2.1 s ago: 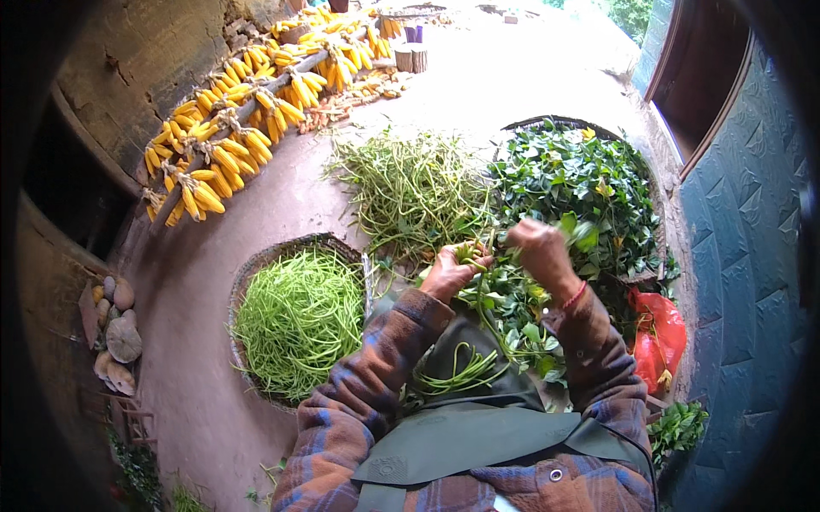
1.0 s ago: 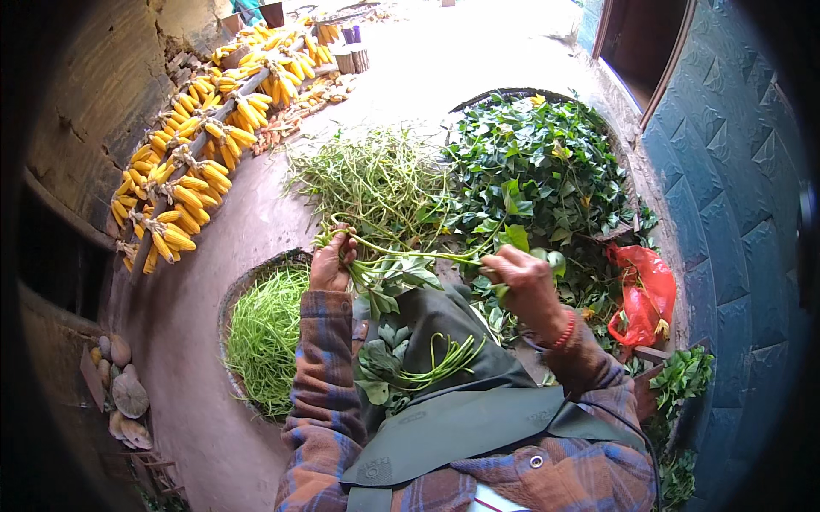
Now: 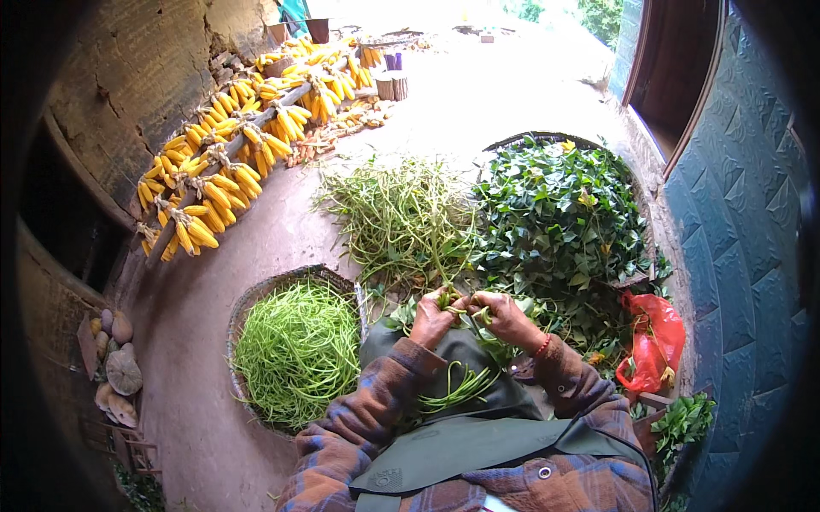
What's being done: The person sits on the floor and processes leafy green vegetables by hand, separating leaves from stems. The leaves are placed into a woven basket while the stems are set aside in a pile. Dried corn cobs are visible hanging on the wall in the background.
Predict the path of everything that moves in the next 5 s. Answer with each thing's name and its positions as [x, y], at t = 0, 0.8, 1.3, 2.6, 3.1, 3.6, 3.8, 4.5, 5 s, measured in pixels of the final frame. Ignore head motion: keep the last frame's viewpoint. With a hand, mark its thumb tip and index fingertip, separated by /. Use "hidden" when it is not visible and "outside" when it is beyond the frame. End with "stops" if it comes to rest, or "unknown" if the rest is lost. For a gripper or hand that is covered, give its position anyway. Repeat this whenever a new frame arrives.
long green vine: [452, 305] [424, 267] [431, 268] [440, 279] [444, 284] [369, 255] [371, 253] [372, 249] [399, 170]
leafy vine tip sprig: hidden [503, 314] [525, 291] [530, 292] [539, 293] [668, 337] [697, 414] [681, 415] hidden
small handful of leafy stalks: [416, 311] [430, 324] [440, 307] [445, 320] [447, 320] [405, 307] [407, 304] [405, 306] [381, 238]
left hand: [468, 297]/[465, 301] [437, 276]/[439, 280] [432, 259]/[427, 265] [433, 266]/[429, 276] [434, 270]/[433, 278] [378, 258]/[382, 253] [379, 254]/[383, 252] [387, 252]/[389, 254] [389, 199]/[386, 201]
right hand: [471, 312]/[468, 306] [548, 255]/[546, 253] [496, 337]/[491, 320] [494, 330]/[487, 313] [496, 312]/[498, 309] [655, 336]/[653, 338] [701, 414]/[695, 417] [656, 436]/[667, 429] [555, 374]/[567, 363]

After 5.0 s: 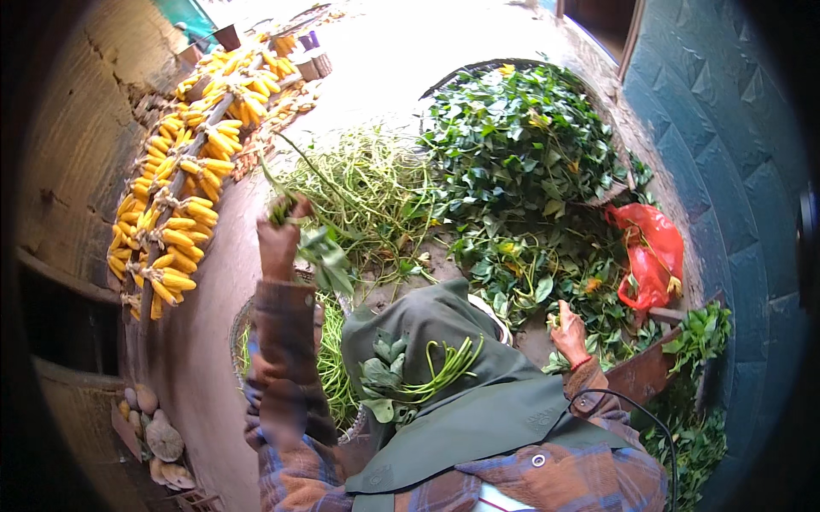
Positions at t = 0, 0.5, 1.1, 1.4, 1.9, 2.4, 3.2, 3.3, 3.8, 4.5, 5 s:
long green vine: [305, 164] [232, 106] hidden hidden hidden hidden hidden hidden hidden hidden hidden
small handful of leafy stalks: [311, 241] [242, 148] [377, 286] [391, 296] [410, 321] [399, 335] [364, 305] [373, 303] [287, 321] [391, 354] hidden
bunch of leafy green stalks: [413, 375] [413, 375] [413, 375] [413, 375] [413, 375] [413, 375] [413, 375] [413, 375] [413, 375] [413, 375] [390, 375]
left hand: [305, 199]/[304, 200] [244, 129]/[238, 131] [315, 259]/[341, 251] [366, 271]/[392, 252] [392, 295]/[411, 284] [378, 310]/[394, 281] [394, 301]/[390, 280] [393, 294]/[393, 279] [238, 318]/[248, 310] [465, 358]/[460, 343] [453, 357]/[446, 338]
right hand: [550, 317]/[560, 302] [553, 312]/[561, 293] [475, 256]/[474, 241] [363, 271]/[360, 237] [374, 305]/[360, 286] [368, 323]/[343, 301] [376, 318]/[362, 314] [384, 318]/[370, 316] [450, 297]/[442, 267] [455, 361]/[448, 342] [465, 353]/[460, 344]

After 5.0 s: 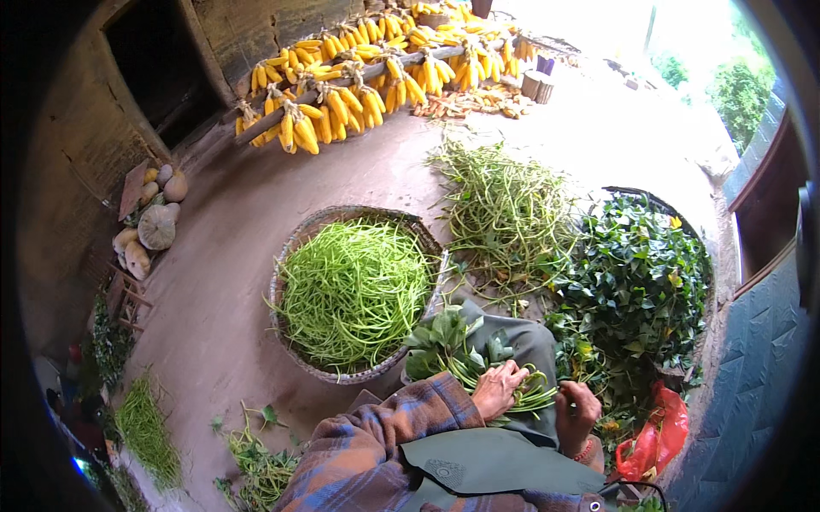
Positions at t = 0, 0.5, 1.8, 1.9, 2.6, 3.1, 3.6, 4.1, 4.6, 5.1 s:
bunch of leafy green stalks: [477, 365] [481, 360] [489, 345] [487, 341] [520, 365] [524, 353] [547, 315] [538, 314] [535, 322] [527, 337]
left hand: [516, 391]/[526, 373] [519, 404]/[529, 370] [474, 279]/[483, 291] [465, 270]/[476, 285] [493, 313]/[520, 323] [497, 313]/[519, 326] [520, 304]/[522, 302] [506, 302]/[511, 307] [497, 301]/[502, 314] [504, 317]/[507, 325]
right hand: [556, 391]/[563, 381] [530, 394]/[531, 374] [584, 385]/[584, 375] [584, 384]/[582, 375] [522, 377]/[539, 348] [536, 377]/[535, 359] [512, 362]/[522, 364] [513, 369]/[513, 365] [589, 349]/[586, 346] [530, 359]/[532, 351]

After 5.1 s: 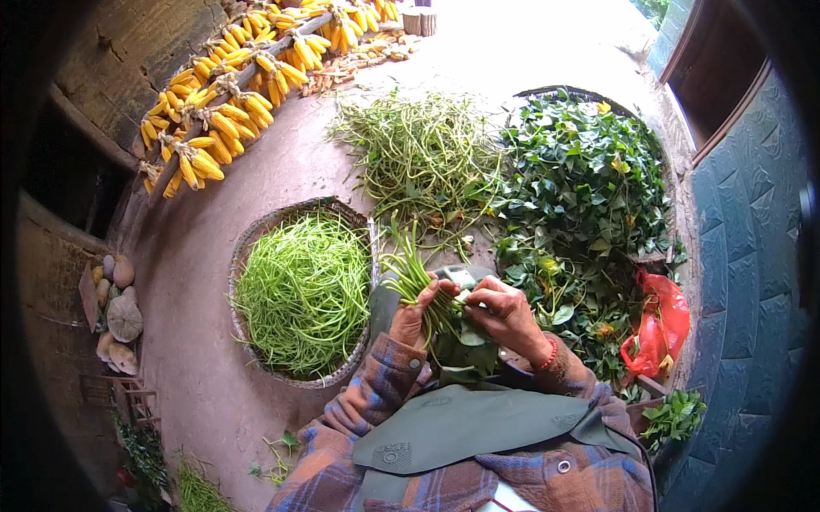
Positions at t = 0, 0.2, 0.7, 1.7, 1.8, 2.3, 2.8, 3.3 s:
bunch of leafy green stalks: [438, 307] [440, 314] [456, 315] [442, 315] [448, 316] [456, 315] [452, 315] [445, 317]
left hand: [425, 280]/[432, 286] [418, 276]/[427, 289] [441, 280]/[446, 295] [439, 285]/[447, 297] [446, 288]/[451, 293] [453, 293]/[454, 291] [444, 286]/[449, 298] [428, 282]/[439, 299]
right hand: [471, 312]/[469, 305] [479, 314]/[478, 310] [496, 290]/[486, 291] [484, 311]/[485, 304] [492, 308]/[494, 300] [512, 290]/[508, 279] [510, 292]/[507, 291] [490, 310]/[487, 302]

